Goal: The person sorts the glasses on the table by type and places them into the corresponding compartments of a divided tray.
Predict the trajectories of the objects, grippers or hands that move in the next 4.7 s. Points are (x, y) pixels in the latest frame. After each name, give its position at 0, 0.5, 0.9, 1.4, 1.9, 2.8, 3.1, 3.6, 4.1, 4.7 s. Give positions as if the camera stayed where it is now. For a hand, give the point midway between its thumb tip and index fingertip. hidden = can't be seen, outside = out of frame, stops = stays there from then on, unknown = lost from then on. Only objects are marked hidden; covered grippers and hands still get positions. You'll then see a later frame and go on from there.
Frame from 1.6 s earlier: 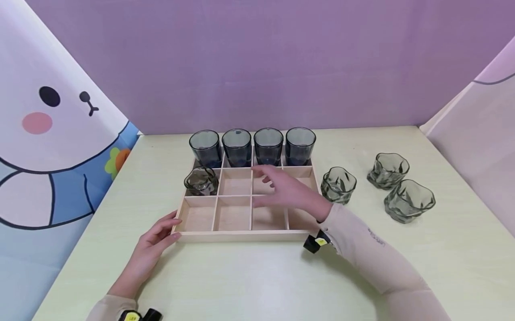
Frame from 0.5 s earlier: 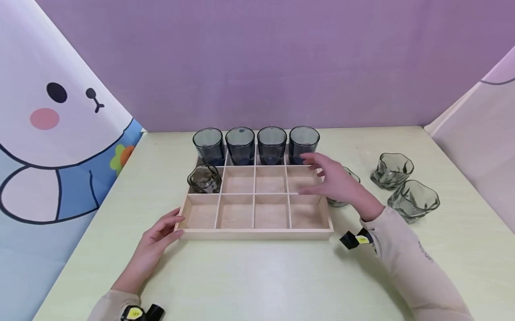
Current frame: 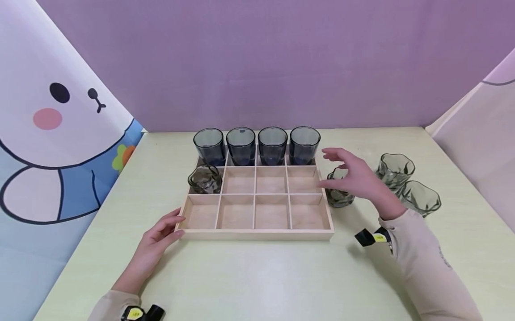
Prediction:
short twisted gray glass: (341, 187) (341, 187) (341, 187) (342, 187) (343, 188) (343, 186) (344, 181) (343, 176) (336, 173) (317, 172)
right hand: (320, 166) (335, 169) (335, 175) (338, 180) (340, 184) (339, 180) (340, 175) (338, 169) (331, 166) (312, 165)

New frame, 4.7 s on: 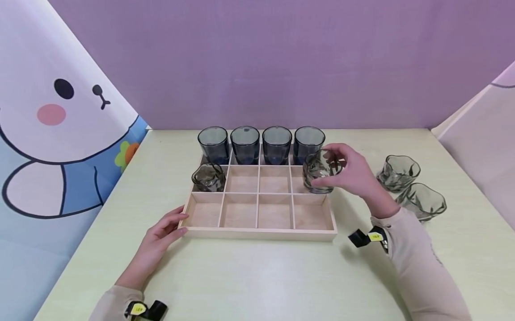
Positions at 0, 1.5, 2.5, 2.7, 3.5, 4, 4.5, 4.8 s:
short twisted gray glass: (323, 172) (276, 173) (247, 170) (244, 171) (243, 174) stops
right hand: (316, 165) (269, 167) (239, 165) (236, 165) (236, 171) (238, 174) (241, 173) (244, 172)

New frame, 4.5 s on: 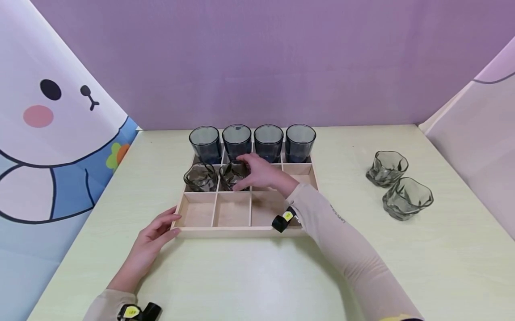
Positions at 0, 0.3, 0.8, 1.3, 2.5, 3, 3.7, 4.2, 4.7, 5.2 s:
right hand: (233, 172) (236, 171) (248, 169) (261, 170) (312, 174) (331, 175) (376, 172) (398, 174) (404, 190) (409, 195)

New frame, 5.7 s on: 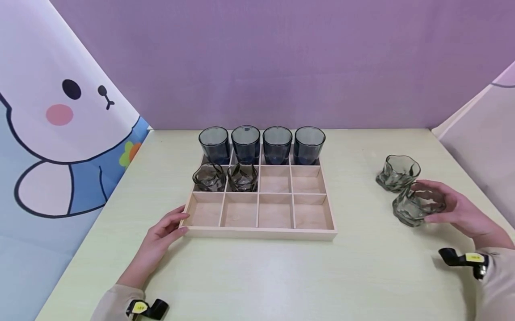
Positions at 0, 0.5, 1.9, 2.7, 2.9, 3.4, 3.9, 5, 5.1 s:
short twisted gray glass: (418, 204) (407, 201) (365, 182) (342, 178) (335, 178) (322, 179) (307, 179) (279, 175) (279, 174)
right hand: (421, 201) (407, 197) (361, 177) (337, 173) (332, 173) (319, 173) (304, 173) (276, 169) (276, 168)

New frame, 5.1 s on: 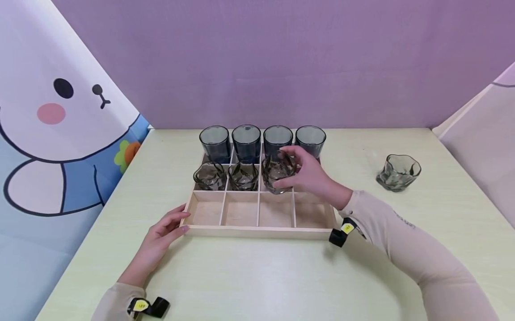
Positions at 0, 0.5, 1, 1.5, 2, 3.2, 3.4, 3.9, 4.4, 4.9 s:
right hand: (276, 167) (275, 165) (273, 170) (273, 174) (274, 175) (285, 167) (291, 166) (304, 166) (322, 164) (339, 159)

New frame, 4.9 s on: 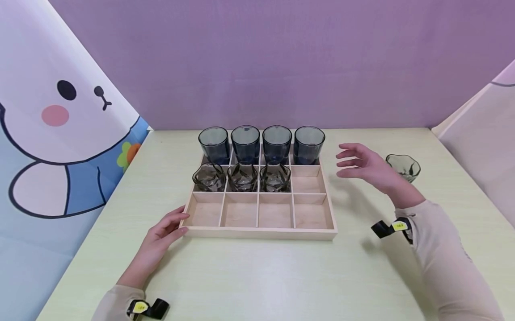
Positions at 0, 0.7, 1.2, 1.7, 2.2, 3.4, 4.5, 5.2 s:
short twisted gray glass: (402, 169) (402, 169) (402, 169) (402, 169) (402, 169) (397, 173) (377, 170) (357, 171)
right hand: (337, 159) (359, 156) (381, 153) (401, 150) (402, 158) (398, 168) (377, 165) (359, 165)

